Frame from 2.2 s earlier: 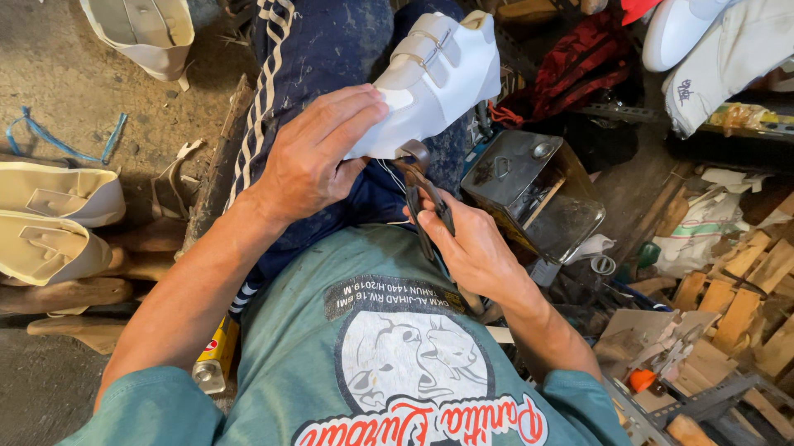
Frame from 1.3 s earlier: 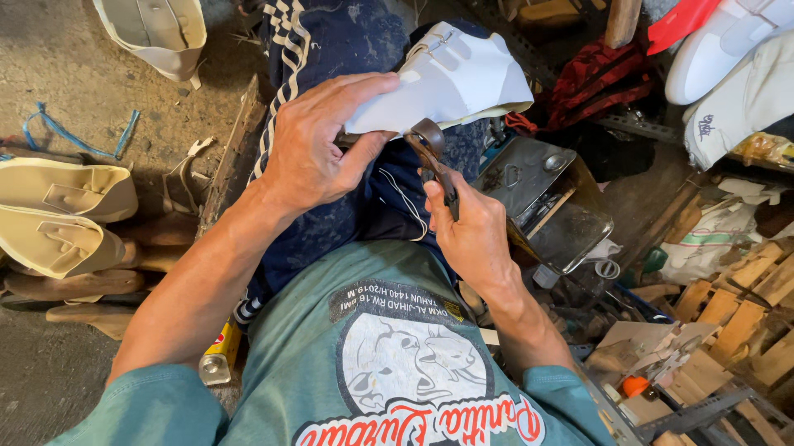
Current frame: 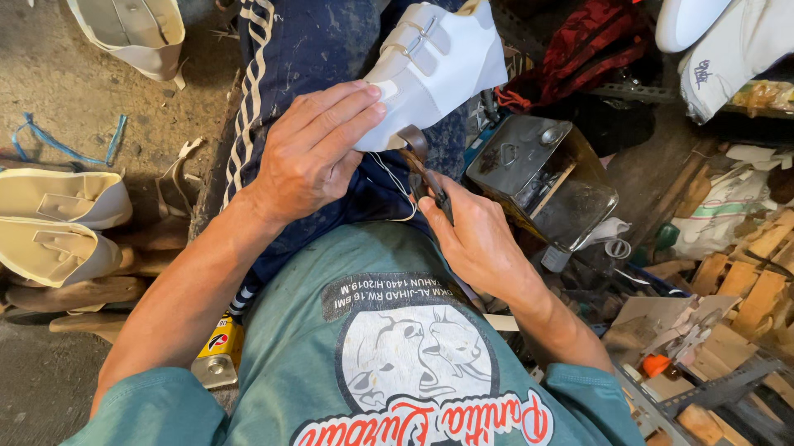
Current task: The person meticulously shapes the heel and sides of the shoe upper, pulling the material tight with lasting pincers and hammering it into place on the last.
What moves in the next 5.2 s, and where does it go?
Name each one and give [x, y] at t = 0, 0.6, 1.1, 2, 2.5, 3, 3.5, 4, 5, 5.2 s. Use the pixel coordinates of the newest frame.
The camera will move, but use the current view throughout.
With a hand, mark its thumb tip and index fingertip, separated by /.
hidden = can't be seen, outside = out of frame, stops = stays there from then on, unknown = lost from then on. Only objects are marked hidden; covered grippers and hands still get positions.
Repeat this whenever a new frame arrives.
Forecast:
white velcro shoe on a last: [434, 72] [423, 36] [420, 29] [426, 51] [419, 63] [420, 39] [419, 38] [423, 109] [409, 74] [413, 76]
metal lasting pincers: [422, 171] [416, 125] [411, 119] [396, 142] [413, 138] [394, 96] [415, 105] [597, 1] [488, 135] [492, 135]
left hand: [358, 132]/[381, 108] [353, 95]/[358, 37] [354, 82]/[345, 14] [380, 105]/[351, 36] [370, 80]/[346, 67] [358, 79]/[349, 50] [358, 89]/[354, 36] [350, 159]/[372, 143] [394, 110]/[413, 66] [400, 114]/[418, 70]
right hand: [426, 199]/[420, 185] [421, 156]/[417, 152] [414, 144]/[408, 140] [397, 157]/[403, 155] [416, 175]/[426, 126] [413, 140]/[417, 105] [411, 134]/[410, 100] [522, 76]/[554, 51] [471, 135]/[459, 138] [473, 137]/[461, 138]

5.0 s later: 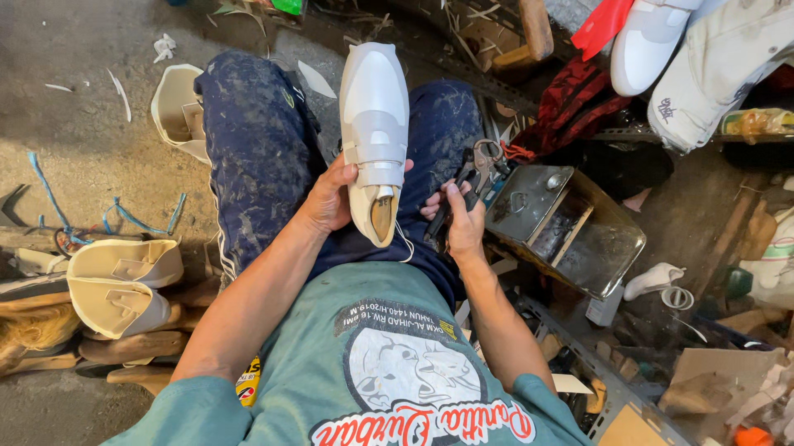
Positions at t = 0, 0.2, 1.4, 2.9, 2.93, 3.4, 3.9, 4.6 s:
white velcro shoe on a last: [375, 139] [379, 140] [401, 207] [372, 163] [375, 159] [363, 165] [364, 164] [336, 122]
metal lasting pincers: [469, 183] [472, 183] [497, 150] [462, 200] [466, 196] [426, 76] [435, 70] [376, 200]
left hand: [363, 167]/[381, 133] [368, 170]/[386, 135] [380, 210]/[400, 201] [376, 213]/[355, 150] [380, 225]/[345, 145] [329, 116]/[323, 92] [384, 92]/[376, 85] [306, 155]/[292, 116]
right hand: [452, 185]/[444, 188] [455, 186]/[446, 188] [498, 197]/[498, 145] [448, 209]/[452, 201] [447, 209]/[451, 203] [387, 112]/[403, 100] [396, 106]/[409, 97] [383, 230]/[370, 217]

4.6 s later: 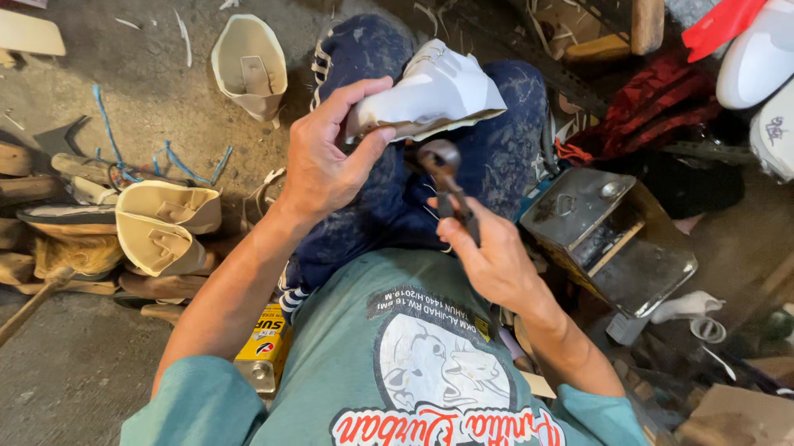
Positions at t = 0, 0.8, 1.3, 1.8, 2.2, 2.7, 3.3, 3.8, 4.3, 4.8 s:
white velcro shoe on a last: [428, 97] [435, 130] [428, 103] [423, 98] [416, 130] [406, 131] [406, 111] [410, 119] [406, 109] [413, 113]
metal lasting pincers: [447, 186] [446, 231] [436, 191] [439, 193] [439, 217] [427, 225] [427, 194] [430, 204] [424, 188] [425, 184]
left hand: [389, 128]/[384, 84] [389, 179]/[408, 158] [384, 150]/[390, 114] [382, 147]/[387, 122] [386, 171]/[391, 149] [381, 181]/[360, 137] [372, 151]/[377, 124] [377, 163]/[376, 135] [372, 147]/[354, 109] [377, 146]/[355, 109]
right hand: [450, 218]/[436, 202] [452, 266]/[439, 261] [440, 224]/[440, 238] [446, 227]/[438, 235] [437, 246]/[430, 262] [429, 256]/[432, 274] [426, 220]/[418, 214] [430, 234]/[428, 259] [420, 214]/[417, 210] [421, 206]/[419, 212]

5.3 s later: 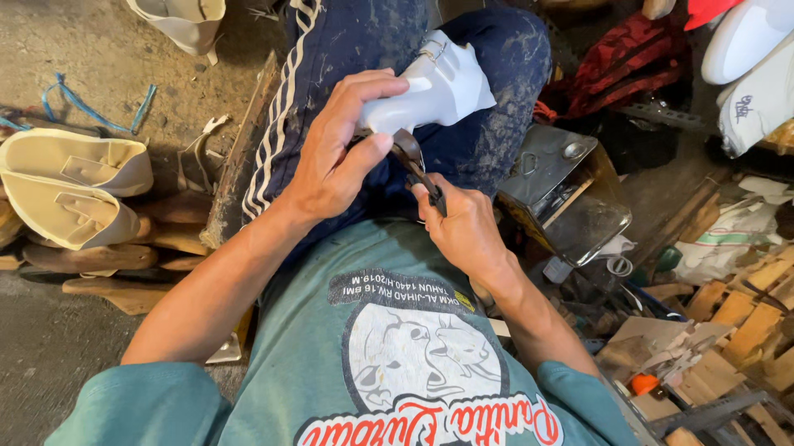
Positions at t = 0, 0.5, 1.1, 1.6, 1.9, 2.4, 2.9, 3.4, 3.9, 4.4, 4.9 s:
metal lasting pincers: [418, 167] [413, 153] [425, 144] [476, 185] [422, 160] [427, 141] [447, 180] [430, 147] [420, 143] [411, 151] [417, 141]
left hand: [383, 123]/[400, 81] [393, 98]/[400, 68] [393, 94]/[401, 63] [387, 88]/[391, 49] [389, 93]/[388, 44] [385, 99]/[384, 50] [403, 131]/[401, 87] [383, 104]/[366, 51] [393, 103]/[372, 59] [407, 118]/[415, 93] [402, 92]/[400, 61]
right hand: [421, 188]/[423, 194] [426, 185]/[423, 171] [442, 174]/[441, 157] [479, 203]/[450, 194] [431, 198]/[422, 193] [436, 178]/[435, 186] [453, 204]/[446, 224] [432, 171]/[435, 166] [429, 165]/[424, 157] [425, 184]/[436, 191] [432, 165]/[421, 168]

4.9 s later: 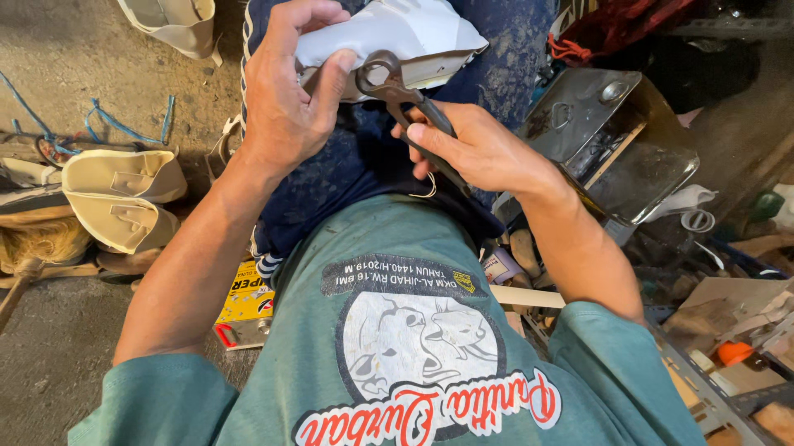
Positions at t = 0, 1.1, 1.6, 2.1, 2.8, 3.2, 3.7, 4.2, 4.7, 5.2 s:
white velcro shoe on a last: [397, 40] [399, 47] [398, 43] [403, 63] [394, 55] [386, 59] [384, 60] [384, 60] [389, 51] [418, 59]
metal lasting pincers: [409, 109] [391, 126] [432, 135] [459, 182] stops
wooden-handled cobbler's hammer: hidden hidden hidden hidden [545, 89] [431, 58] [428, 67] [392, 40] [504, 71] [584, 103]
left hand: [345, 51]/[335, 15] [364, 69]/[342, 20] [369, 69]/[356, 25] [364, 30]/[351, 6] [359, 62]/[360, 5] [359, 59]/[353, 7] [353, 62]/[347, 7] [353, 64]/[348, 11] [349, 59]/[344, 6] [457, 100]/outside
right hand: [410, 130]/[403, 136] [394, 156]/[399, 171] [436, 166]/[448, 158] unknown

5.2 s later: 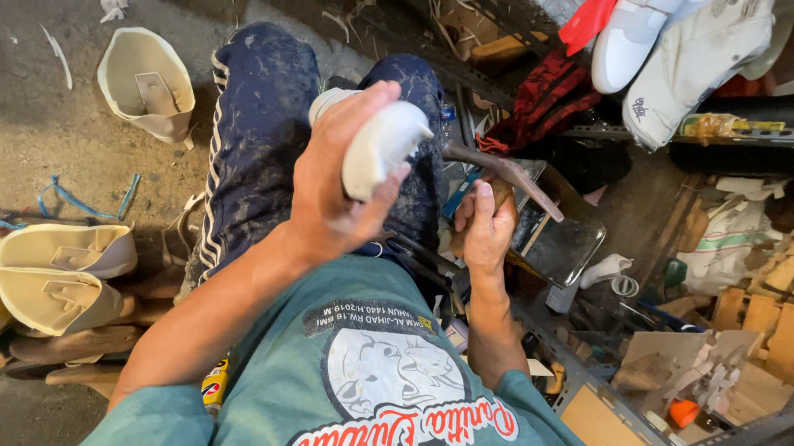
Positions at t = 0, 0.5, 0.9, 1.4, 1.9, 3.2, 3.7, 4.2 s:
white velcro shoe on a last: [372, 142] [389, 125] [389, 125] [341, 139] [346, 140] [355, 133] [342, 221] [336, 260]
metal lasting pincers: [419, 258] [419, 258] [419, 258] [419, 258] [419, 258] [475, 186] [445, 167] [388, 196]
wooden-handled cobbler's hammer: [499, 180] [502, 187] [528, 152] [545, 88] [566, 14] hidden hidden hidden
left hand: [398, 166]/[381, 101] [375, 164]/[348, 100] [398, 201]/[387, 177] [336, 166]/[315, 117] [318, 109]/[358, 98] [414, 164]/[418, 132] [393, 214]/[378, 204] [384, 251]/[361, 249]
right hand: [488, 186]/[476, 187] [488, 191]/[481, 189] [514, 154]/[515, 141] [526, 2]/outside [435, 122]/[443, 92] [447, 201]/[459, 193] [437, 173]/[443, 156] [398, 206]/[401, 192]

